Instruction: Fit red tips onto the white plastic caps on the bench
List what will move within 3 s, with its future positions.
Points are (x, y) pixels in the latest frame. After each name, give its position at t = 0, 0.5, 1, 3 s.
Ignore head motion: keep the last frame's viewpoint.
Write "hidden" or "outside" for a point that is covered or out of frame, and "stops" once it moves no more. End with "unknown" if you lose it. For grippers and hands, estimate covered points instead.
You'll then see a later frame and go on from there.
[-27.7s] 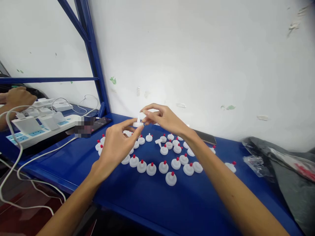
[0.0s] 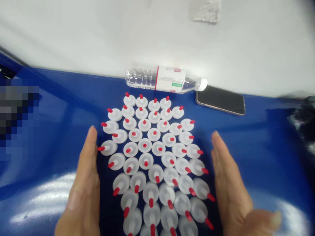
bunch of white caps with red tips: (153, 161) (153, 163) (153, 158) (156, 135)

